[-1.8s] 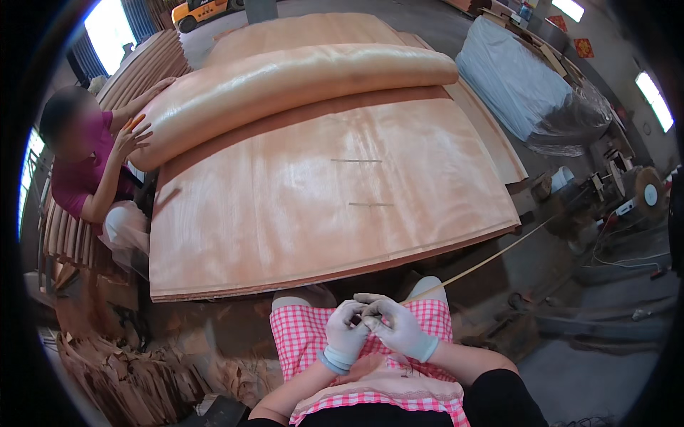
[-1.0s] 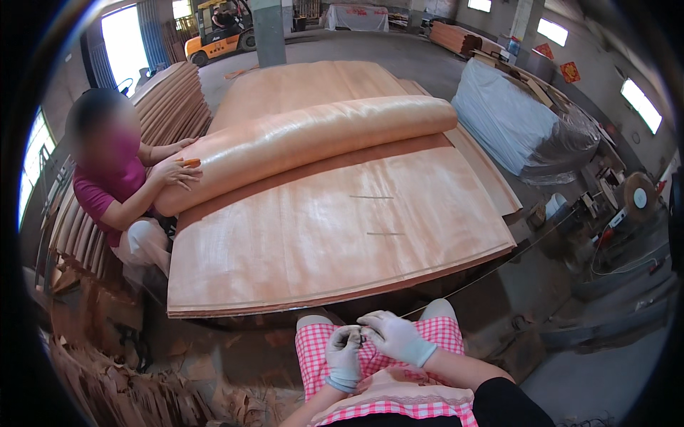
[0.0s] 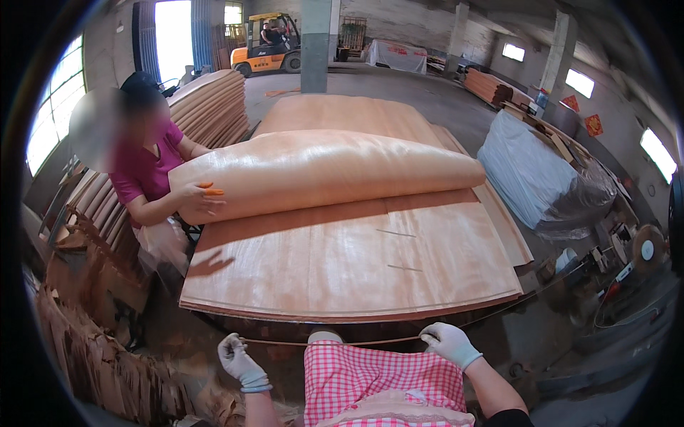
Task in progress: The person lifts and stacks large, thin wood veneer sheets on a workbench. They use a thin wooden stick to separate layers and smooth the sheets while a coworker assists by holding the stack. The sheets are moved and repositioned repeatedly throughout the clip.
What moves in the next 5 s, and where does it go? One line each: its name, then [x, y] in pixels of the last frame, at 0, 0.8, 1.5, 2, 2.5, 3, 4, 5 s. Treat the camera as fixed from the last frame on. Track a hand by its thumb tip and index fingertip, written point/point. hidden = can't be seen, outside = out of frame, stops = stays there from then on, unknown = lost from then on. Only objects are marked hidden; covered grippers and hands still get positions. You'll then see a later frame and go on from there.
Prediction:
thin tan strip of veneer tape: [342, 344] [293, 349] [297, 349] [292, 321] [299, 321] [335, 326] [455, 308] [392, 330]
left hand: [234, 338]/[233, 336] [183, 330]/[183, 332] [178, 330]/[175, 332] [187, 301]/[185, 305] [187, 303]/[185, 304] [180, 302]/[160, 304] [393, 316]/[383, 290] [373, 335]/[370, 334]
right hand: [423, 337]/[424, 335] [448, 336]/[447, 336] [448, 336]/[450, 334] [438, 314]/[442, 316] [422, 313]/[429, 314] [435, 315]/[444, 315] [510, 296]/[510, 295] [406, 333]/[403, 327]

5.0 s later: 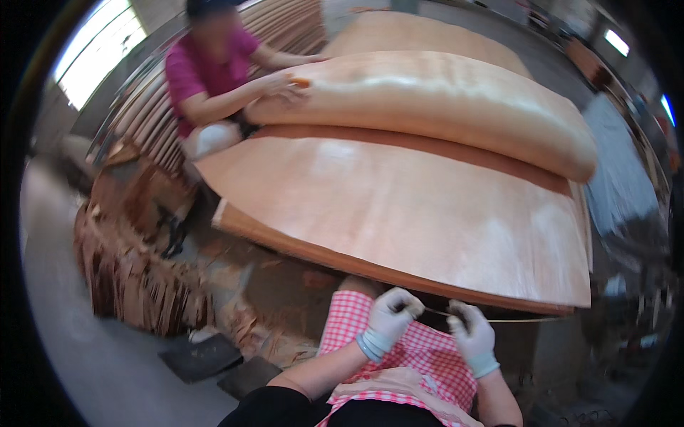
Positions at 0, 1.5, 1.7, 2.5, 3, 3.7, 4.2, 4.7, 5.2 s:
thin tan strip of veneer tape: [438, 312] [468, 294] [491, 296] [563, 316] [414, 294] [364, 270] [458, 288] [501, 296] [569, 313]
left hand: [417, 309]/[414, 308] [446, 278]/[446, 251] [448, 281]/[451, 255] [479, 326]/[478, 310] [362, 277]/[357, 277] [237, 218]/[236, 215] [430, 268]/[423, 235] [437, 277]/[433, 244] [469, 317]/[468, 301]
right hand: [452, 320]/[451, 311] [479, 295]/[487, 298] [525, 300]/[524, 300] [500, 323]/[502, 317] [467, 315]/[467, 312] [497, 301]/[505, 302] [480, 292]/[489, 295] [567, 305]/[568, 305] [529, 315]/[529, 313]

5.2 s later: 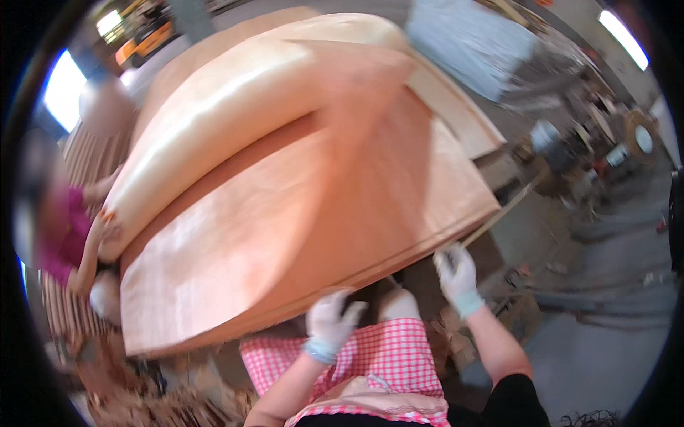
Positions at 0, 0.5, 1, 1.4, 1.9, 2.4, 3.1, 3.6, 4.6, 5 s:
thin tan strip of veneer tape: [489, 222] [271, 312] [256, 318] [340, 285] [407, 253] [510, 205] [235, 339] [238, 329] [222, 328] [229, 323]
left hand: [362, 307]/[348, 294] [222, 324]/[219, 325] [161, 339]/[160, 338] [292, 282]/[274, 265] [348, 276]/[334, 249] [354, 284]/[345, 269] [171, 354]/[169, 356] [171, 340]/[165, 338] [155, 339]/[155, 341] [157, 338]/[156, 338]
right hand: [437, 257]/[438, 253] [354, 295]/[358, 289] [391, 259]/[409, 252] [378, 267]/[393, 259] [491, 210]/[491, 207] [467, 228]/[468, 228] [390, 283]/[392, 280] [416, 274]/[419, 274] [390, 267]/[396, 266] [366, 271]/[378, 263]

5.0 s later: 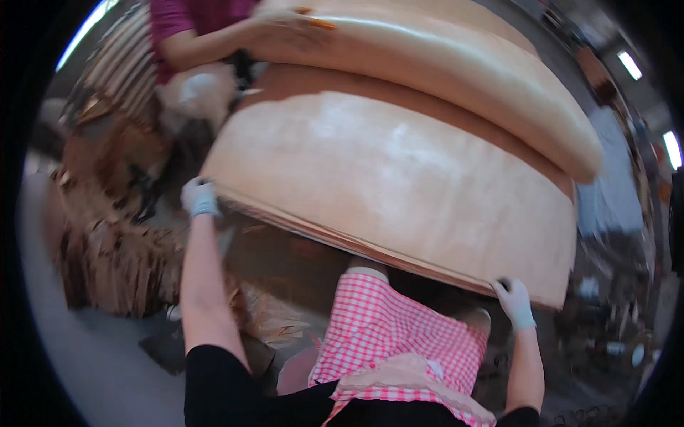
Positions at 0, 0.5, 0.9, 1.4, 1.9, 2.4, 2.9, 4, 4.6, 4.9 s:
thin tan strip of veneer tape: [347, 237] [407, 262] [475, 279] [497, 288] [557, 312] [554, 315] [565, 274] [558, 217] [550, 206] [551, 205]
left hand: [209, 181]/[206, 178] [201, 172]/[175, 166] [467, 274]/[473, 240] [456, 273]/[461, 236] [488, 317]/[491, 301] [485, 304]/[486, 301] [405, 151]/[381, 128] [498, 204]/[490, 175] [500, 199]/[498, 162] [500, 199]/[497, 162]
right hand: [495, 284]/[499, 284] [490, 289]/[496, 292] [483, 283]/[486, 283] [547, 301]/[547, 300] [509, 312]/[507, 308] [507, 312]/[504, 306] [558, 238]/[553, 237] [523, 192]/[519, 195] [508, 176]/[507, 183] [512, 175]/[513, 182]

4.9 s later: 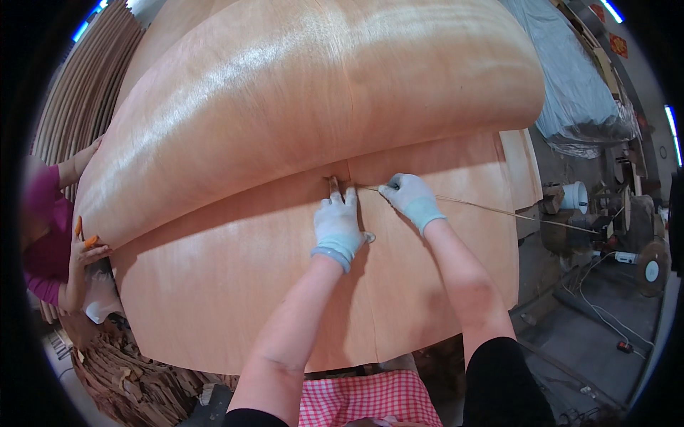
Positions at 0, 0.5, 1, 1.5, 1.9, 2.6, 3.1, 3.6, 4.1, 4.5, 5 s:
thin tan strip of veneer tape: [460, 202] [461, 204] [464, 210] [459, 271] [456, 274] [457, 269] [457, 269] [458, 269] [464, 311] [467, 304] [467, 303]
left hand: [368, 238]/[347, 186] [368, 239]/[353, 195] [362, 206]/[366, 183] [318, 269]/[283, 252] [342, 271]/[300, 252] [381, 292]/[335, 272] [371, 293]/[350, 274] [378, 294]/[374, 275] [337, 317]/[310, 300] [357, 318]/[322, 297] [378, 317]/[345, 294]
right hand: [380, 187]/[391, 188] [380, 191]/[391, 188] [390, 208]/[394, 204] [365, 281]/[365, 283] [360, 279]/[364, 279] [387, 275]/[395, 273] [386, 275]/[395, 273] [386, 274]/[393, 272] [374, 334]/[378, 333] [389, 322]/[395, 320] [396, 317]/[404, 314]

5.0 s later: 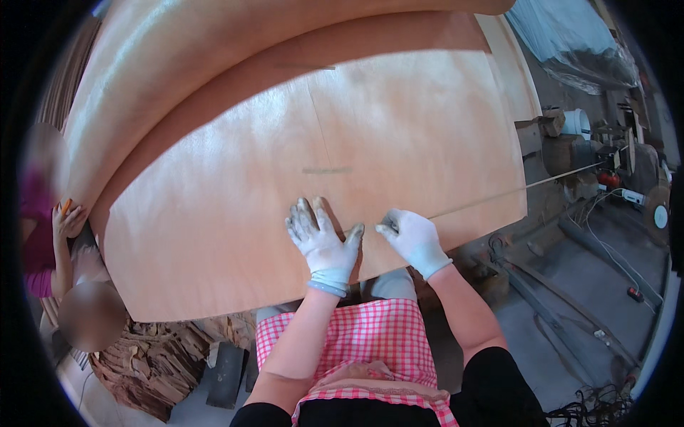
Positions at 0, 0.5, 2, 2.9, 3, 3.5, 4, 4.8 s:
thin tan strip of veneer tape: [465, 205] [472, 260] [211, 292] [294, 276] [323, 252] [399, 241] [402, 230] [457, 308]
left hand: [358, 227]/[315, 199] [343, 246]/[332, 219] [136, 298]/[138, 299] [136, 299]/[124, 310] [151, 286]/[137, 290] [363, 248]/[358, 220] [363, 252]/[359, 224] [335, 322]/[330, 318]
right hand: [380, 226]/[390, 223] [385, 271]/[385, 268] [431, 240]/[438, 239] [415, 244]/[428, 236] [403, 240]/[416, 230] [442, 232]/[443, 224] [507, 198]/[510, 195] [332, 335]/[324, 323]

